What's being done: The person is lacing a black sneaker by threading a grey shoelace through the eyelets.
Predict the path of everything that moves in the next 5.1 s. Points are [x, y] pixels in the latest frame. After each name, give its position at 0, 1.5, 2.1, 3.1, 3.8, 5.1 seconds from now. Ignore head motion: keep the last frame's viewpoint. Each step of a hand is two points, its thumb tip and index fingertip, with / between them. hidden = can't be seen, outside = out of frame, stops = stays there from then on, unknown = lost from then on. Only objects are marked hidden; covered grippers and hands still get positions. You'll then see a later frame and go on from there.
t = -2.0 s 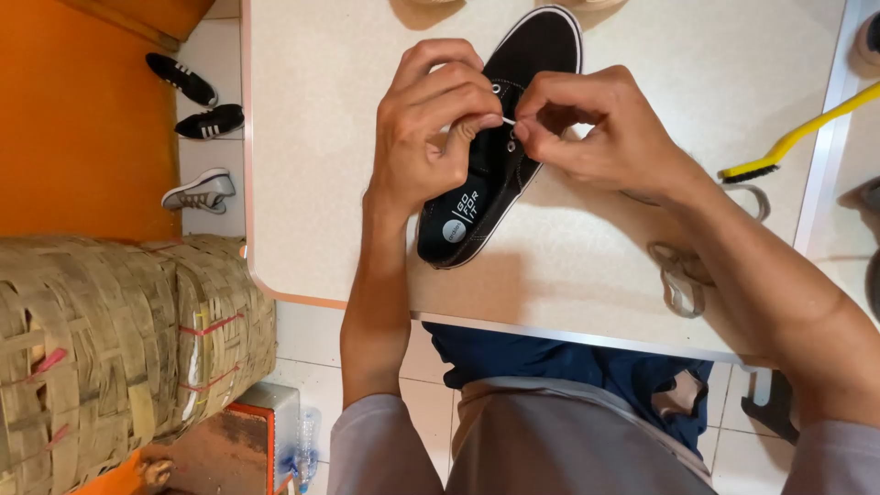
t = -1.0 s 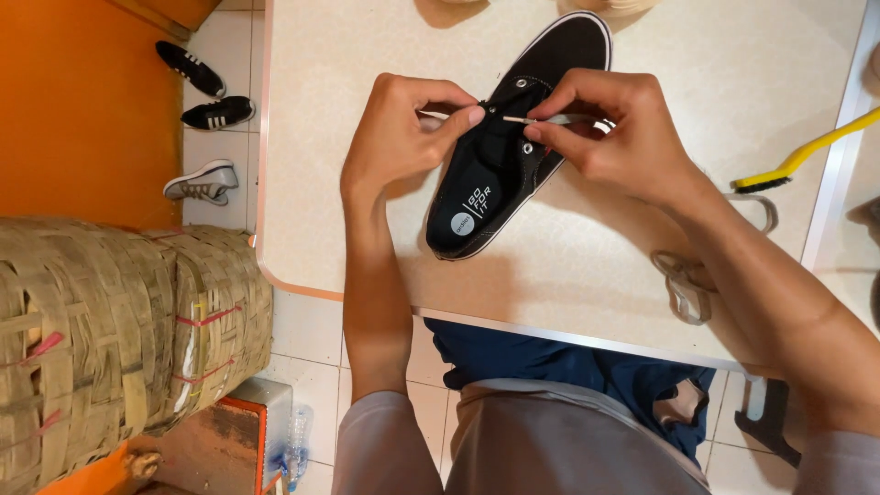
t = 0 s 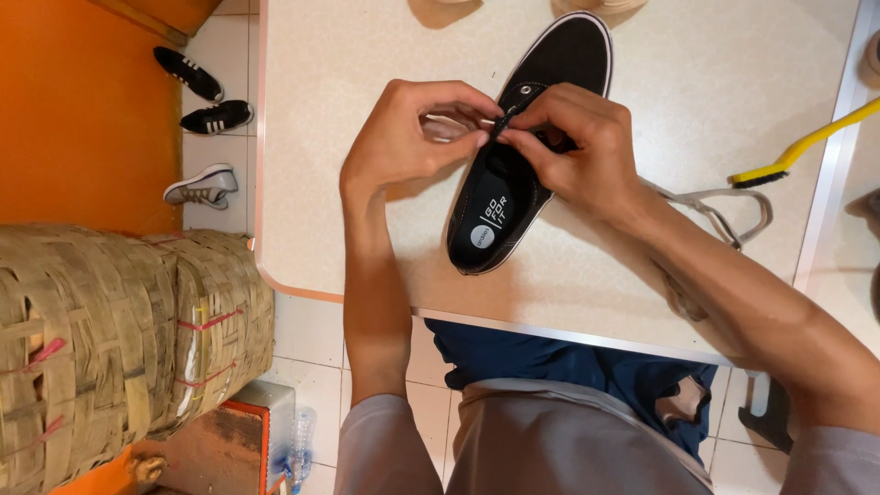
black canvas sneaker: [520, 148] [527, 153] [538, 152] [556, 149] [549, 150] [540, 151]
grey shoelace: [708, 227] [675, 277] [682, 262] [686, 246] [676, 246] [666, 248]
left hand: [484, 139]/[500, 116] [481, 95]/[480, 92] [513, 147]/[537, 98] [555, 127]/[571, 110] [558, 102]/[542, 104] [543, 128]/[557, 115]
right hand: [497, 129]/[518, 131] [535, 141]/[531, 82] [615, 78]/[626, 81] [620, 107]/[621, 61] [542, 111]/[554, 100] [579, 113]/[571, 109]

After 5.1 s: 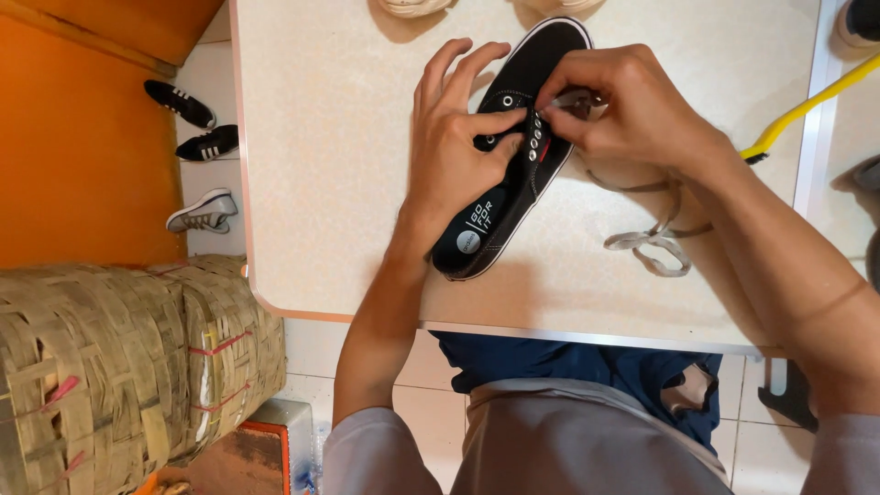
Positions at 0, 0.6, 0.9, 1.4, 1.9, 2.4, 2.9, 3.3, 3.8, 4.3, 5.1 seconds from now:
left hand: [520, 130]/[532, 117] [522, 126]/[531, 117] [553, 140]/[533, 59] [509, 95]/[514, 85] [517, 106]/[524, 101] [513, 113]/[519, 106] [513, 122]/[523, 115] [514, 117]/[518, 128] [501, 108]/[502, 126] [516, 119]/[521, 125] [514, 118]/[526, 123]
right hand: [554, 112]/[545, 109] [543, 106]/[541, 95] [535, 115]/[568, 58] [553, 97]/[554, 67] [535, 114]/[534, 86] [535, 103]/[542, 111] [580, 96]/[558, 117] [543, 107]/[549, 124] [531, 105]/[523, 112] [533, 117]/[536, 116] [544, 107]/[546, 134]

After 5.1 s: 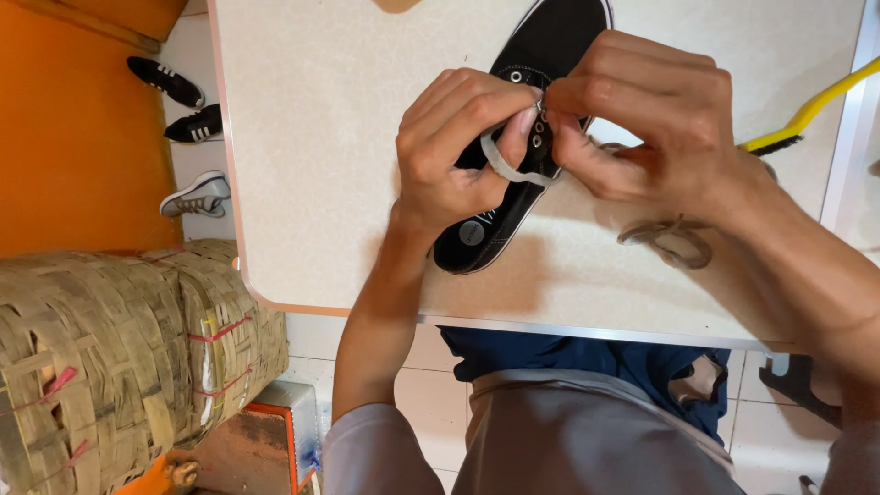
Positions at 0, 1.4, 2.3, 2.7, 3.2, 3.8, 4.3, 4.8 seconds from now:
grey shoelace: [668, 231] [669, 233] [600, 156] [607, 155] [663, 230] stops
left hand: [522, 104]/[536, 109] [521, 129]/[520, 122] [506, 123]/[522, 120] [520, 120]/[520, 118] [518, 115]/[518, 116] [509, 100]/[507, 105] [516, 98]/[511, 107] [521, 114]/[512, 121]
right hand: [555, 91]/[557, 121] [535, 118]/[545, 136] [534, 123]/[544, 142] [543, 114]/[549, 132] [539, 119]/[547, 129] [526, 110]/[539, 102] [531, 112]/[535, 97] [544, 117]/[553, 124]

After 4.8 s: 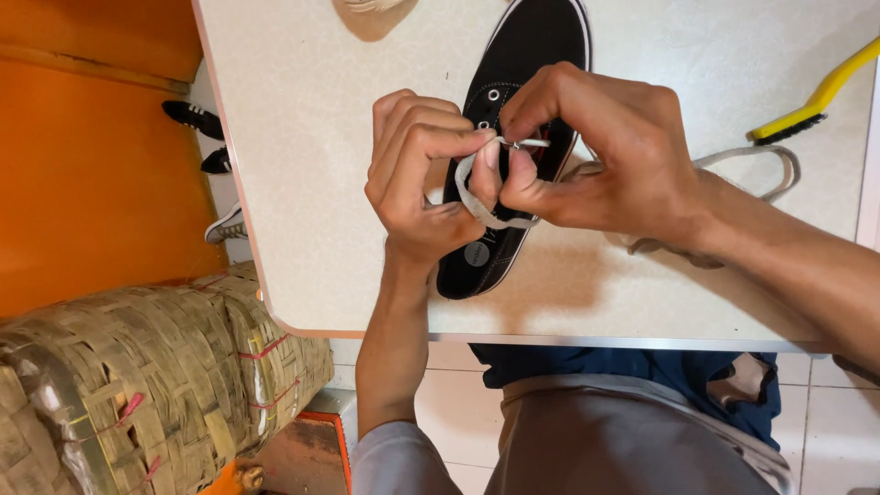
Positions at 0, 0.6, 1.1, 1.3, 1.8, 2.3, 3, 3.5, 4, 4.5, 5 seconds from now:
grey shoelace: [652, 246] [653, 250] [672, 251] [535, 315] [692, 265] [694, 299] [710, 306] [715, 295] [713, 292] [700, 283] [707, 293]
left hand: [489, 138]/[482, 145] [469, 132]/[485, 150] [473, 142]/[478, 161] [555, 319]/[532, 246] outside/[597, 489] [600, 398]/[614, 327] [636, 381]/[638, 371] [652, 368]/[645, 368] [653, 347]/[656, 343] [624, 327]/[639, 333] [629, 351]/[644, 348]
right hand: [517, 134]/[526, 142] [503, 151]/[539, 181] [504, 155]/[555, 167] [528, 305]/[589, 302] [653, 489]/outside [664, 403]/[678, 376] [691, 401]/[681, 387] [704, 372]/[689, 364] [704, 342]/[681, 343] [660, 341]/[650, 339] [660, 399]/[658, 374]

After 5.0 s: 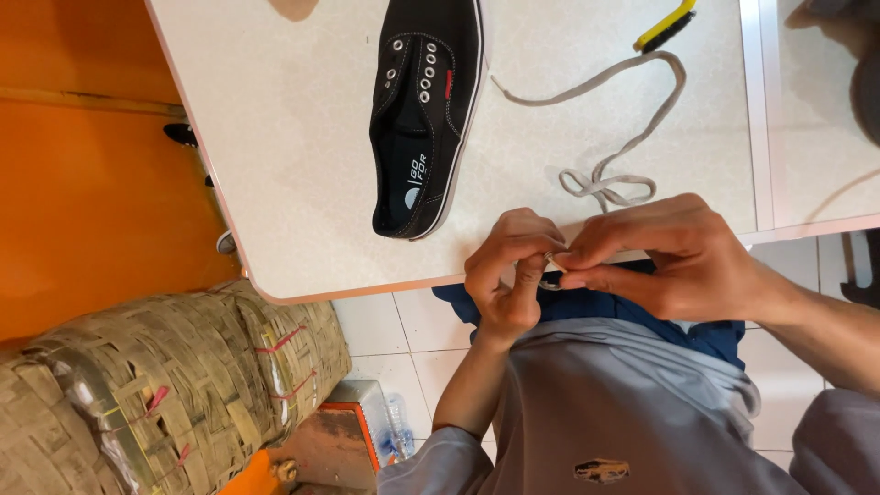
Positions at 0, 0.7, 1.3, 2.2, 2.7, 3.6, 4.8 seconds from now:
left hand: [538, 251]/[558, 251] [565, 253]/[578, 258] [542, 241]/[552, 264] [545, 287]/[556, 310] [561, 301]/[557, 328] [554, 291]/[561, 299] [558, 281]/[560, 290]
right hand: [570, 291]/[565, 268] [584, 269]/[581, 254] [572, 242]/[557, 240] [571, 309]/[598, 321] [587, 315]/[618, 328] [587, 311]/[571, 290] [580, 290]/[572, 283]

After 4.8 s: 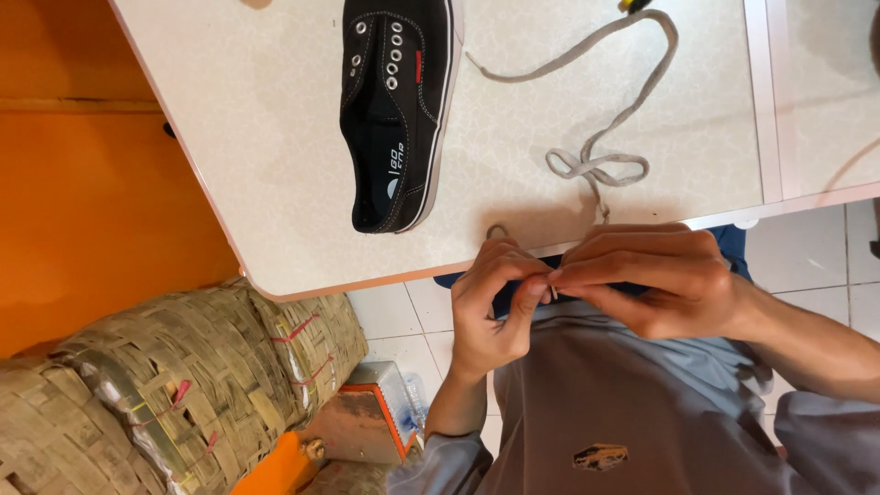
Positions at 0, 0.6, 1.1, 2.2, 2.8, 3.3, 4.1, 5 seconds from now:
left hand: [543, 277]/[547, 285] [550, 277]/[553, 269] [554, 270]/[558, 259] [553, 261]/[562, 268] [578, 269]/[583, 263] [555, 260]/[560, 270] [536, 240]/[541, 231] [556, 262]/[559, 265]
right hand: [567, 285]/[558, 278] [578, 276]/[575, 275] [575, 271]/[583, 267] [590, 258]/[581, 273] [604, 246]/[598, 244] [589, 217]/[572, 237] [573, 240]/[561, 235] [587, 264]/[572, 259]

